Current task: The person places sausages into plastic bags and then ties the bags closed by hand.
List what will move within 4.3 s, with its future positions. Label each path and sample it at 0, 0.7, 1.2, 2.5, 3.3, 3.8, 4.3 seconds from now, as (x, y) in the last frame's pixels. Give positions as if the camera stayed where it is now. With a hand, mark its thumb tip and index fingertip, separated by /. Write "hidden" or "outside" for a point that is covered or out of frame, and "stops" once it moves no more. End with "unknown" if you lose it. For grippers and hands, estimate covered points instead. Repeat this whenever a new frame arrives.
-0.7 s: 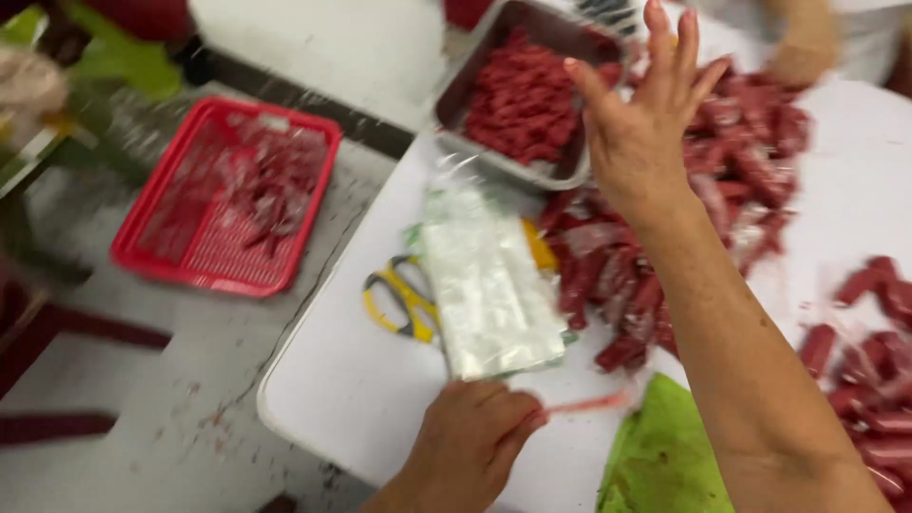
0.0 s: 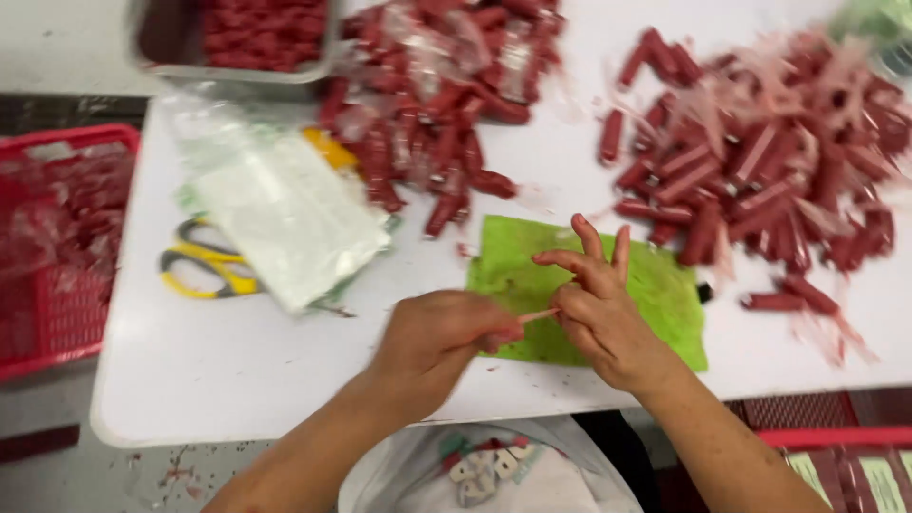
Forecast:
red sausage in clear plastic bag: (499, 331) (544, 339) (574, 326) (832, 143) stops
red sausage in clear plastic bag: (492, 182) (492, 182) (492, 182) (549, 177) (577, 322) (491, 337) (392, 322)
left hand: (483, 329)/(511, 313) (613, 353)/(608, 367) (638, 348)/(610, 308) (600, 179)/(589, 176) (601, 340)/(584, 338) (507, 349)/(510, 331) (388, 323)/(402, 314)
right hand: (553, 312)/(551, 317) (633, 337)/(631, 342) (618, 324)/(605, 325) (680, 200)/(714, 140) (638, 331)/(608, 298) (534, 306)/(528, 313) (449, 74)/(420, 106)

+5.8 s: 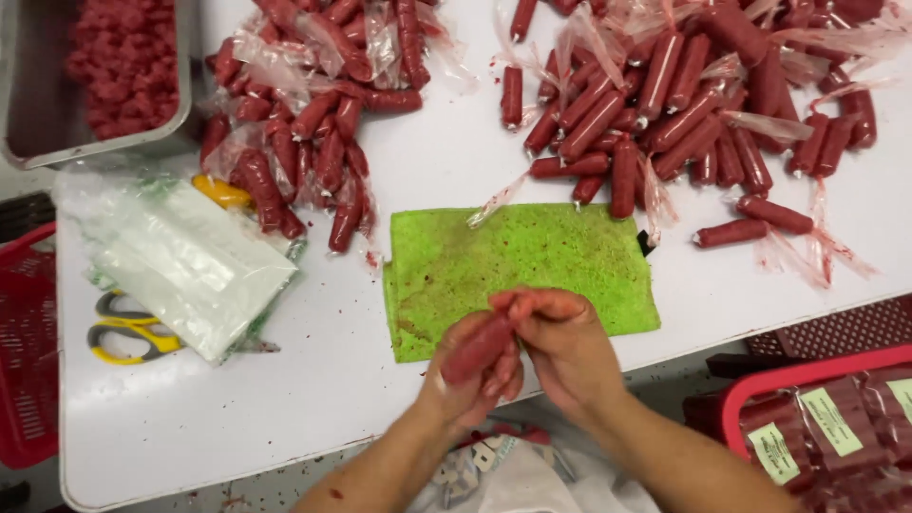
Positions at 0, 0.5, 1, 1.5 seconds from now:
red sausage in clear plastic bag: (476, 349) (493, 296) (509, 270) (687, 35)
left hand: (499, 327)/(507, 326) (505, 323)/(492, 282) (503, 272)/(509, 262) (372, 195)/(349, 147)
right hand: (511, 320)/(517, 328) (506, 303)/(491, 312) (490, 276)/(509, 251) (627, 71)/(640, 43)

